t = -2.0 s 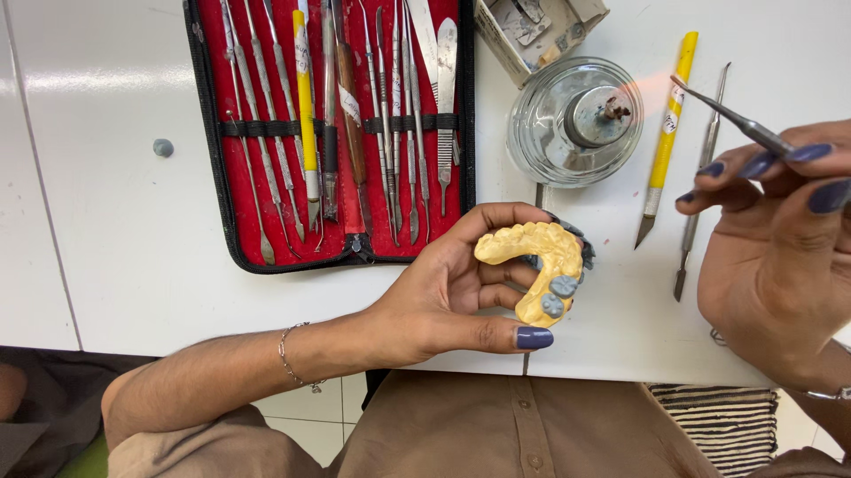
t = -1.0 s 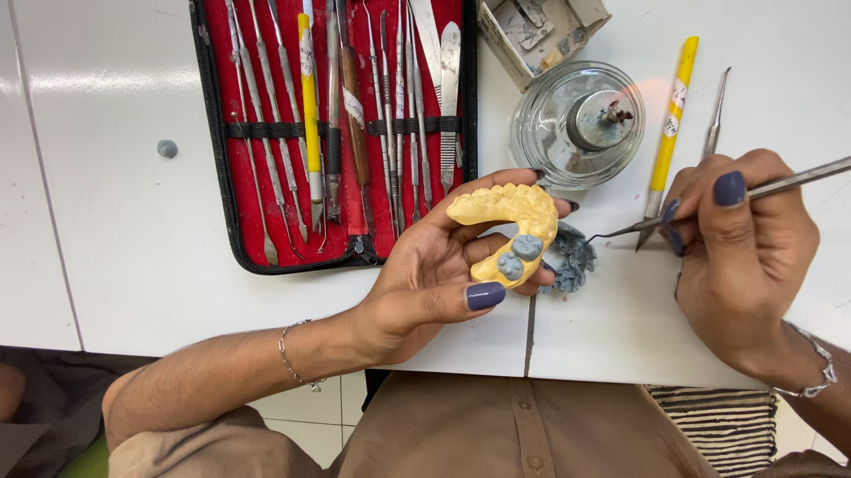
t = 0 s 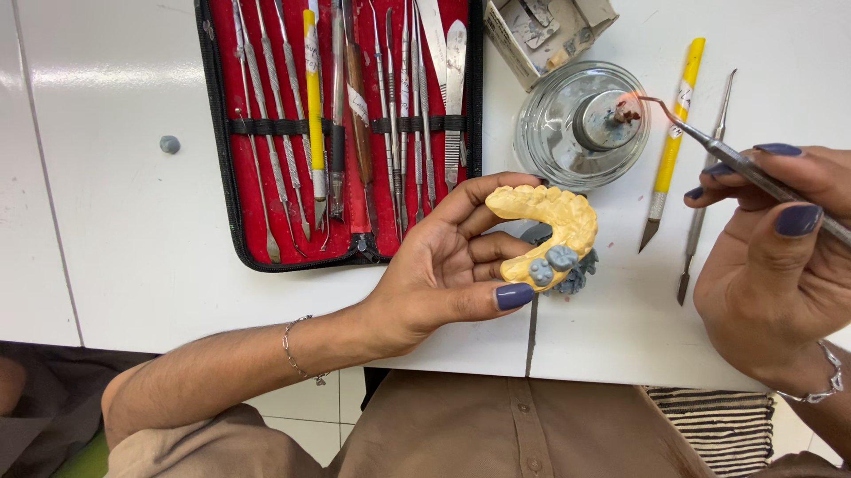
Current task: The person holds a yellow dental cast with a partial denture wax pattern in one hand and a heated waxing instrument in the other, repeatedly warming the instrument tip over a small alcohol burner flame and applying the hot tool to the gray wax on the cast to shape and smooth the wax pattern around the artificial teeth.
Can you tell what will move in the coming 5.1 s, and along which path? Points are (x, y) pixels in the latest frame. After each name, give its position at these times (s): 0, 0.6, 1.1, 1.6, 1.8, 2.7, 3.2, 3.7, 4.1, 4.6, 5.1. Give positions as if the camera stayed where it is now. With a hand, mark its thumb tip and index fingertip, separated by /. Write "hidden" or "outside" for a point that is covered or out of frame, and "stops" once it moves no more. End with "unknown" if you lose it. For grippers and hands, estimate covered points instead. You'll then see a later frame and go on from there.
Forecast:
yellow dental cast with gray wax teeth: (565, 220) (559, 212) (561, 219) (563, 222) (566, 221) (573, 245) (577, 247) (576, 248) (574, 247) (569, 237) (553, 231)
metal waxing instrument with curved tip: (758, 175) (742, 222) (738, 194) (757, 189) (758, 190) (718, 317) (719, 321) (719, 321) (719, 323) (809, 197) (768, 240)
left hand: (515, 297)/(530, 180) (516, 281)/(523, 177) (518, 292)/(526, 182) (519, 298)/(526, 186) (515, 295)/(533, 183) (531, 311)/(545, 211) (535, 315)/(544, 209) (535, 317)/(547, 208) (533, 312)/(542, 211) (520, 310)/(535, 204) (520, 310)/(507, 204)
right hand: (783, 219)/(764, 179) (778, 202)/(733, 236) (694, 194)/(672, 218) (794, 232)/(761, 200) (781, 234)/(761, 197) (740, 314)/(723, 300) (719, 328)/(722, 304) (726, 320)/(724, 304) (716, 323)/(737, 310) (822, 283)/(793, 253) (797, 284)/(782, 247)

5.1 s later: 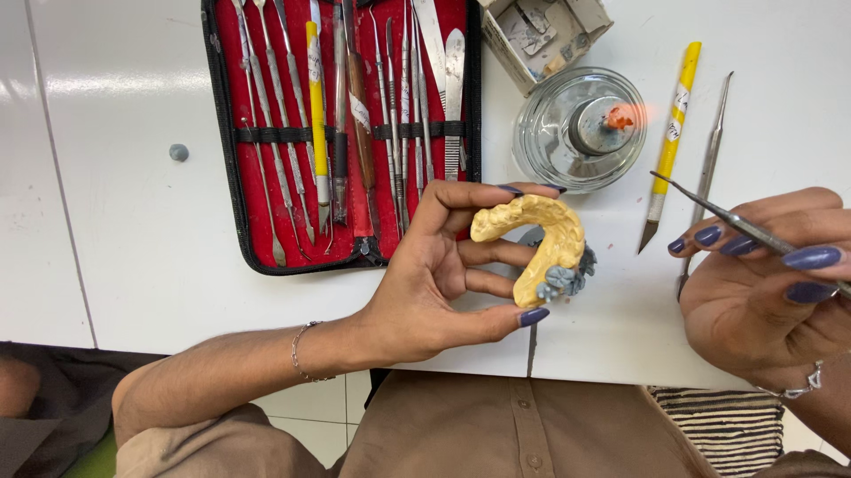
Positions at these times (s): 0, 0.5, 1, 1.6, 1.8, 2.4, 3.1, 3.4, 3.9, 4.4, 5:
yellow dental cast with gray wax teeth: (553, 232) (525, 218) (545, 232) (545, 259) (546, 258) (546, 208) (531, 199) (529, 191) (529, 187) (523, 204) (523, 204)
metal waxing instrument with curved tip: (769, 240) (757, 234) (782, 209) (773, 207) (772, 205) (765, 214) (748, 230) (744, 228) (745, 231) (741, 237) (742, 238)
left hand: (521, 311)/(507, 207) (521, 291)/(494, 194) (511, 313)/(508, 180) (480, 274)/(534, 205) (479, 268)/(536, 206) (510, 283)/(514, 159) (512, 271)/(493, 158) (512, 266)/(494, 153) (514, 263)/(492, 151) (491, 258)/(482, 174) (491, 255)/(475, 147)
right hand: (797, 283)/(783, 247) (797, 267)/(777, 233) (789, 249)/(787, 212) (790, 246)/(780, 216) (790, 245)/(775, 219) (782, 244)/(769, 216) (766, 252)/(751, 219) (759, 252)/(748, 220) (761, 253)/(750, 221) (767, 256)/(751, 227) (762, 259)/(746, 230)

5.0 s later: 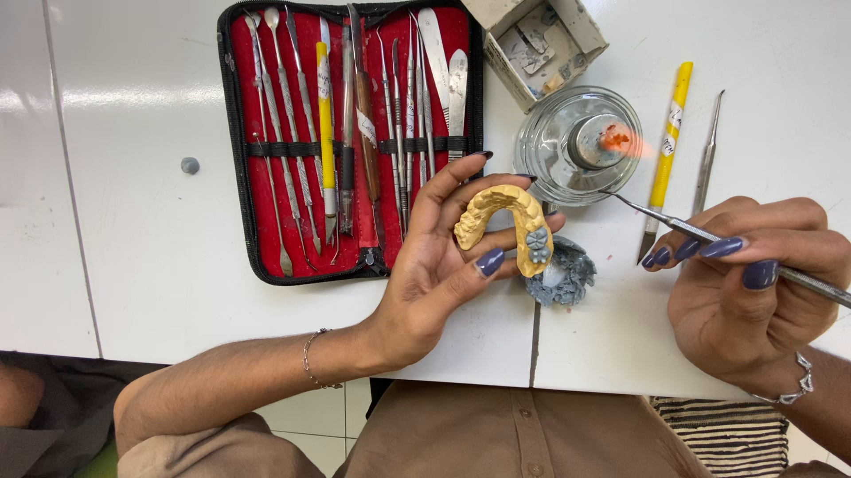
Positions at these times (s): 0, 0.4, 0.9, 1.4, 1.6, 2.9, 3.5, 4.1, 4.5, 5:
yellow dental cast with gray wax teeth: (523, 216) (523, 216) (516, 216) (500, 218) (497, 218) (487, 226) stops
metal waxing instrument with curved tip: (737, 250) (754, 235) (746, 240) (748, 239) (751, 236) (745, 234) (749, 236) (739, 248) (726, 211) (726, 204)
left hand: (492, 266)/(475, 161) (515, 286)/(495, 169) (518, 283)/(497, 183) (519, 284)/(494, 180) (517, 283)/(491, 174) (512, 270)/(502, 198) (514, 274)/(499, 196) (513, 272)/(484, 187) (515, 275)/(482, 212) (510, 266)/(498, 206)
right hand: (756, 270)/(740, 241) (759, 269)/(756, 234) (733, 258)/(732, 225) (739, 261)/(736, 226) (742, 259)/(737, 224) (737, 252)/(729, 222) (746, 258)/(741, 219) (778, 256)/(742, 241) (690, 213)/(675, 231) (677, 211)/(664, 226)

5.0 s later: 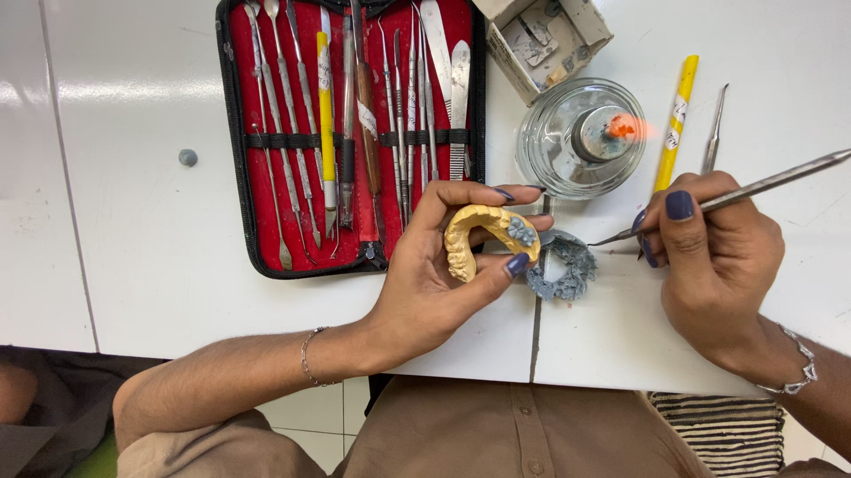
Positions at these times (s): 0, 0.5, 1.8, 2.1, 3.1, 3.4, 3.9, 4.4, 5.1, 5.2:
yellow dental cast with gray wax teeth: (491, 224) (494, 228) (519, 245) (522, 245) (523, 248) stops
metal waxing instrument with curved tip: (729, 199) (764, 216) (713, 317) (716, 317) (716, 318) (716, 316) (713, 318) (713, 317) (762, 181) (761, 178)
left hand: (512, 261)/(500, 200) (445, 218)/(500, 159) (461, 232)/(544, 200) (466, 236)/(551, 203) (473, 238)/(554, 207) (473, 238)/(553, 209) (471, 243)/(554, 211) (467, 248)/(554, 213) (461, 261)/(539, 204) (460, 259)/(540, 212)
right hand: (680, 206)/(666, 221) (790, 241)/(760, 210) (679, 316)/(666, 295) (685, 312)/(671, 293) (687, 314)/(674, 295) (683, 314)/(668, 294) (682, 315)/(668, 295) (683, 312)/(670, 292) (773, 222)/(770, 199) (768, 218)/(767, 193)

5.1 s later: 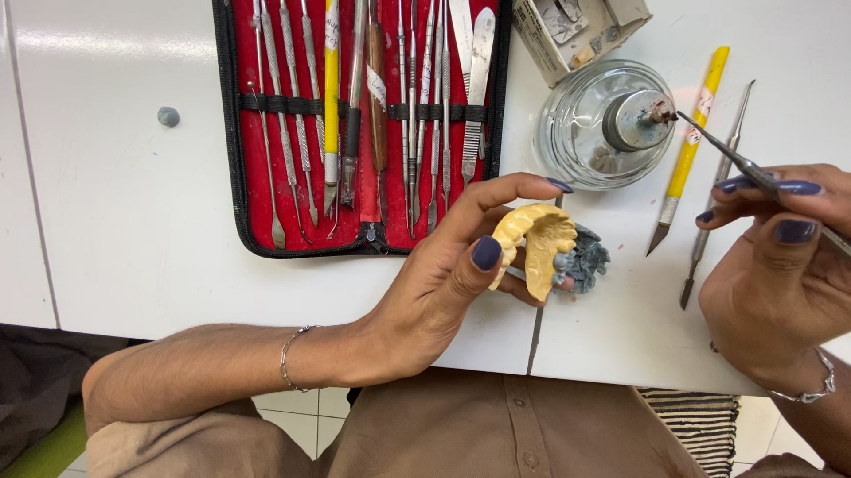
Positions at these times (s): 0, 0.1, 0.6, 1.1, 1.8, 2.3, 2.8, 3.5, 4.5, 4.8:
yellow dental cast with gray wax teeth: (540, 236) (542, 241) (534, 224) (525, 225) (529, 221) (532, 224) (547, 245) stops
metal waxing instrument with curved tip: (771, 185) (770, 182) (768, 183) (746, 235) (768, 213) (764, 193) (722, 305) (717, 312) (715, 320) (714, 320)
left hand: (476, 249)/(550, 194) (474, 247)/(551, 203) (478, 234)/(507, 158) (474, 237)/(493, 177) (479, 240)/(502, 184) (467, 247)/(510, 193) (482, 259)/(522, 212) (482, 258)/(526, 212) (484, 263)/(527, 214) (488, 266)/(527, 216)
right hand: (778, 226)/(776, 203) (774, 222)/(774, 197) (775, 216)/(770, 193) (720, 219)/(693, 235) (796, 229)/(759, 216) (782, 230)/(769, 194) (769, 309)/(702, 291) (719, 322)/(690, 304) stops

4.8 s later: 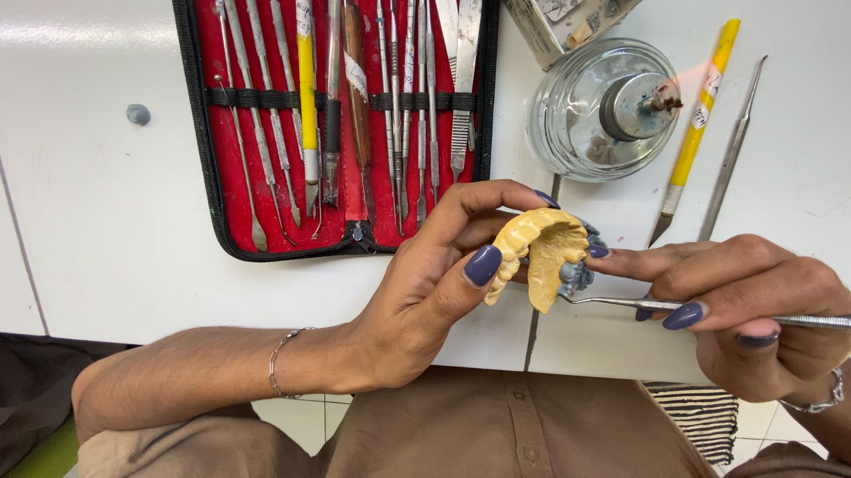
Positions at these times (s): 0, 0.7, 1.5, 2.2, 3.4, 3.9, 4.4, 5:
yellow dental cast with gray wax teeth: (547, 243) (549, 245) (548, 245) (513, 249) (516, 254) (530, 234) (539, 225) (541, 230)
metal waxing instrument with curved tip: (718, 313) (721, 303) (720, 307) (812, 140) (782, 151) (780, 164) (751, 209) (750, 199)
left hand: (479, 266)/(522, 208) (479, 272)/(523, 211) (480, 277)/(524, 209) (520, 327)/(495, 174) (522, 330)/(496, 217) (526, 304)/(511, 197) (520, 279)/(505, 208) (526, 298)/(527, 227)
right hand: (727, 321)/(695, 302) (754, 306)/(707, 283) (738, 316)/(694, 295) (836, 228)/(784, 196) (802, 205)/(779, 175) (806, 208)/(770, 190) (780, 186)/(730, 232) (720, 184)/(688, 218)

